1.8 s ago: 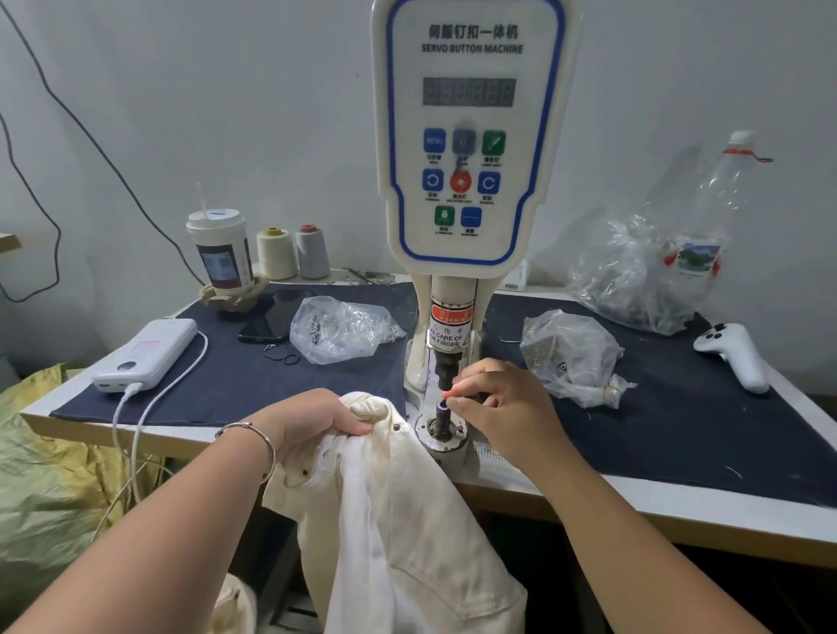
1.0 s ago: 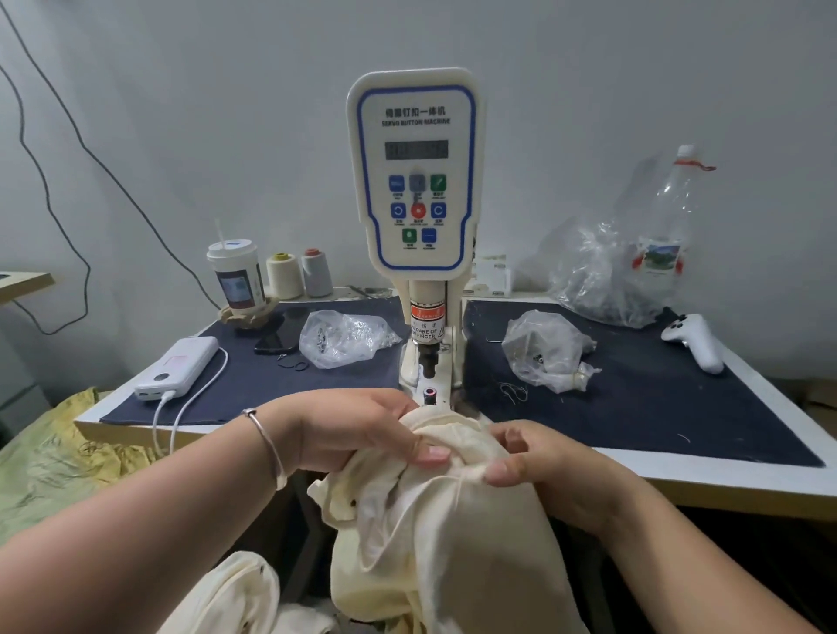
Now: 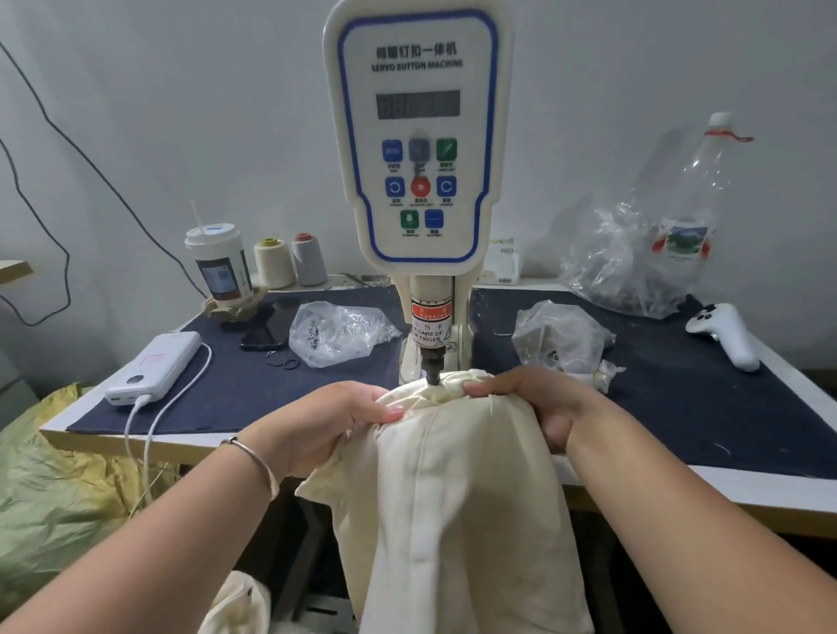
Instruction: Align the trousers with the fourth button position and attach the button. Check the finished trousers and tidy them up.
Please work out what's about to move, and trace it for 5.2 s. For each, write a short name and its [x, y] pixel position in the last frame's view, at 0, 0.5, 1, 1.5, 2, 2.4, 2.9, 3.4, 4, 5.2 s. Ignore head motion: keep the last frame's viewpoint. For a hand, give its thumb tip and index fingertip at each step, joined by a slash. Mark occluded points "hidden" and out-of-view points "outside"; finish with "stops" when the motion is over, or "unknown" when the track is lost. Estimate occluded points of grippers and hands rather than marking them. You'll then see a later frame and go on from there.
cream trousers: [451, 510] [448, 497] [453, 488] [452, 493] [451, 498] [450, 501] [448, 505] [450, 505] [479, 538] outside
left hand: [404, 421]/[412, 426] [404, 413]/[410, 415] [405, 400]/[414, 401] [403, 409]/[416, 405] [407, 410]/[418, 406] [406, 409]/[417, 404] [404, 412]/[415, 404] [405, 410]/[417, 400] [388, 487]/[407, 481] outside/[824, 594]
right hand: [463, 397]/[455, 402] [455, 374]/[474, 389] [459, 390]/[461, 387] [455, 387]/[472, 380] [462, 386]/[474, 378] [462, 384]/[478, 378] [462, 384]/[478, 377] [462, 383]/[478, 378] [496, 449]/[483, 446] unknown

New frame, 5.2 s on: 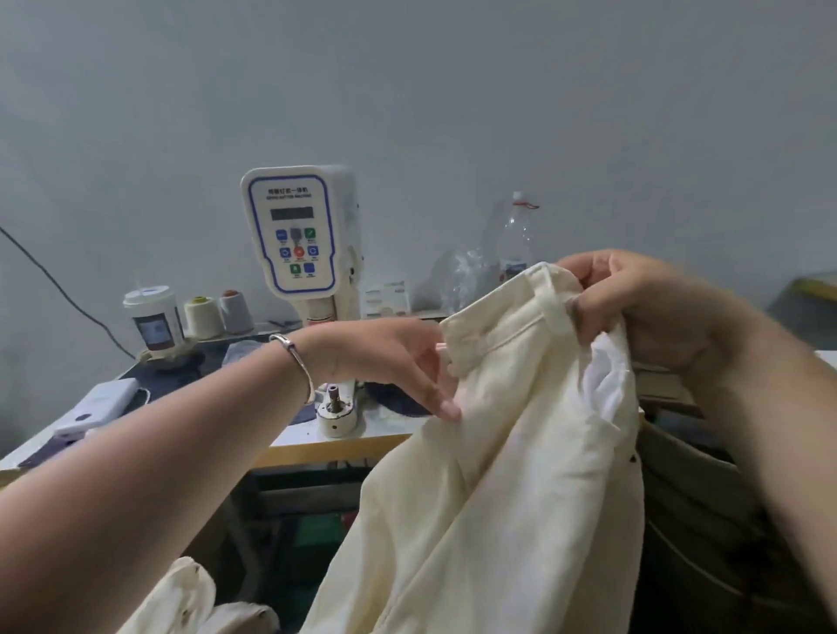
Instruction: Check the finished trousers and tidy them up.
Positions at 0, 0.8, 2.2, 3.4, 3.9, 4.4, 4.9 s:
cream trousers: [510, 471] [575, 480] outside outside outside outside outside
left hand: [454, 424]/[455, 395] [577, 383]/[581, 384] outside outside outside outside outside
right hand: [583, 344]/[533, 330] [654, 301]/[631, 258] outside outside outside outside outside

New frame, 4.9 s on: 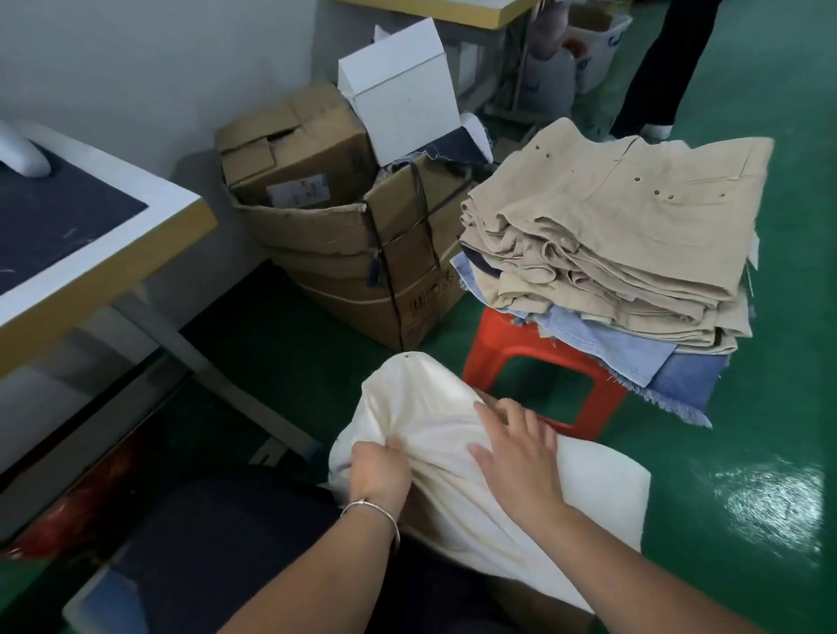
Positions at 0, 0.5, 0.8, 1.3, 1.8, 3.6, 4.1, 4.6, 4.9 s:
cream trousers: [484, 477] [527, 481] [499, 486] hidden hidden hidden hidden hidden hidden
left hand: [388, 434]/[376, 456] [400, 463]/[427, 455] [363, 415]/[382, 409] unknown
right hand: [468, 444]/[476, 407] [434, 472]/[425, 437] [399, 450]/[390, 423] unknown

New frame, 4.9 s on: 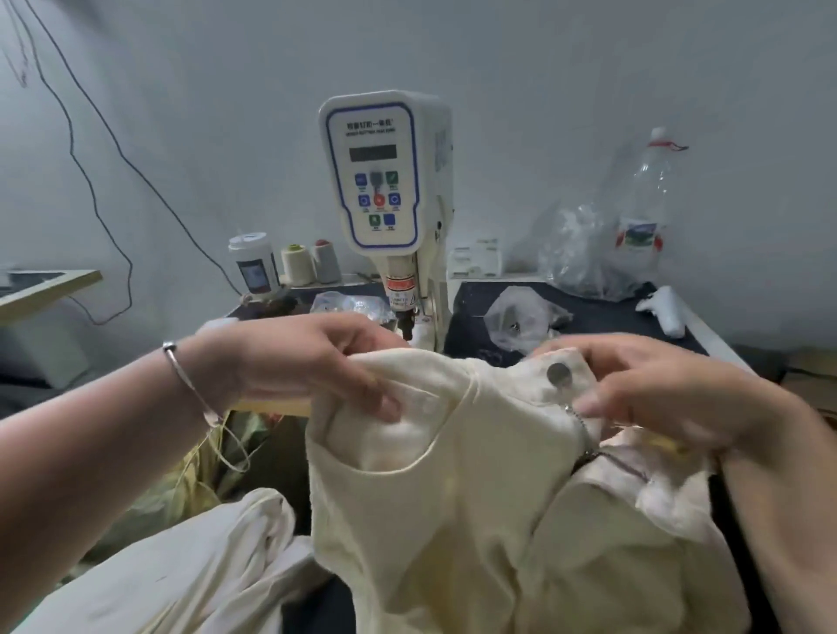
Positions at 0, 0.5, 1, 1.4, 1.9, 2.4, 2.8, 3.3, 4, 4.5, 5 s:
cream trousers: [504, 490] [365, 479] [376, 471] [382, 456] [330, 404] [345, 419] [344, 426] [348, 438] [351, 443] [354, 442] [340, 429]
small metal button cap: hidden hidden hidden hidden hidden hidden [509, 322] [450, 334] [405, 342] [406, 339] hidden
left hand: [393, 419]/[413, 412] [279, 443]/[317, 425] [385, 421]/[394, 397] [331, 415]/[348, 409] [332, 360]/[334, 358] [354, 357]/[359, 359] [352, 358]/[354, 363] [353, 355]/[355, 360] [352, 356]/[352, 361] [352, 356]/[348, 366] [347, 355]/[352, 357]
right hand: [576, 417]/[525, 400] [355, 423]/[367, 413] [370, 396]/[404, 407] [407, 411]/[409, 404] [517, 330]/[507, 325] [510, 334]/[506, 340] [511, 321]/[511, 321] [453, 333]/[451, 325] [409, 345]/[406, 336] [421, 344]/[420, 326] [343, 348]/[341, 338]

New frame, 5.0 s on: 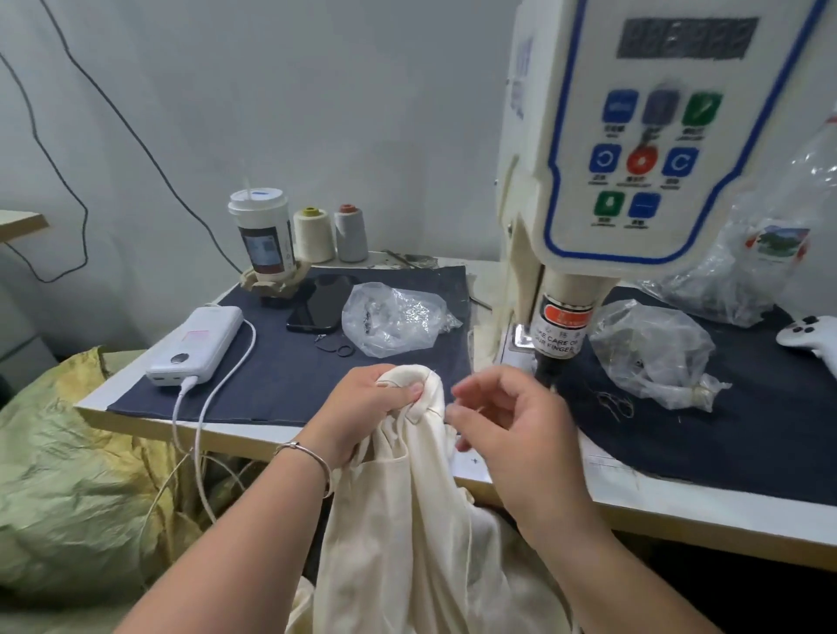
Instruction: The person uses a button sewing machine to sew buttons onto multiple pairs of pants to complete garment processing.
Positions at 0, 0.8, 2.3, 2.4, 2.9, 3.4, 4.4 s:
cream trousers: [418, 523] [385, 483] [399, 513] [403, 527] [412, 515] [420, 522] [416, 537]
small metal button stud: hidden hidden [368, 327] [373, 364] [646, 413] [647, 439] [551, 398]
left hand: [415, 391]/[421, 394] [392, 374]/[388, 387] [393, 388]/[399, 389] [394, 397]/[403, 395] [405, 382]/[412, 380] stops
right hand: [446, 410]/[451, 399] [371, 325]/[359, 331] [374, 327]/[374, 334] [376, 364]/[375, 367] [650, 410]/[651, 418] [644, 439]/[645, 444] [552, 404]/[553, 405]

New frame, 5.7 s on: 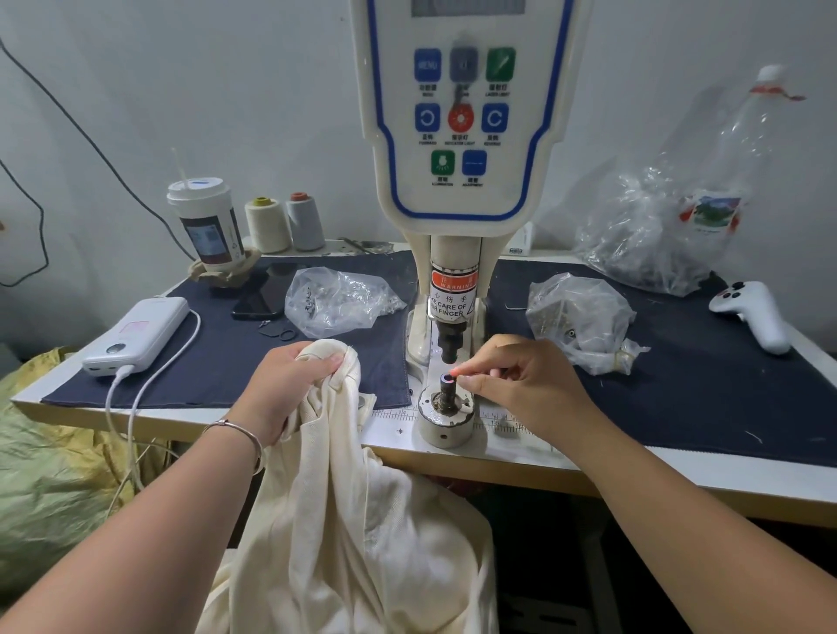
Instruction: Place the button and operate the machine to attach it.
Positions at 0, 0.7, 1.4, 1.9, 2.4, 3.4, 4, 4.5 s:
cream trousers: [353, 523] outside outside outside outside outside [481, 609] [449, 518]
left hand: [340, 355]/[343, 357] [473, 516]/[467, 518] [542, 507]/[546, 506] [535, 490]/[535, 482] [535, 505]/[584, 498] [510, 506]/[546, 479] [477, 441]/[472, 447] [414, 376]/[409, 396]
right hand: [457, 381]/[450, 376] [452, 548]/[434, 437] [543, 535]/[567, 536] [537, 543]/[552, 542] [569, 550]/[587, 524] [550, 524]/[557, 519] [522, 436]/[527, 407] [477, 375]/[481, 371]

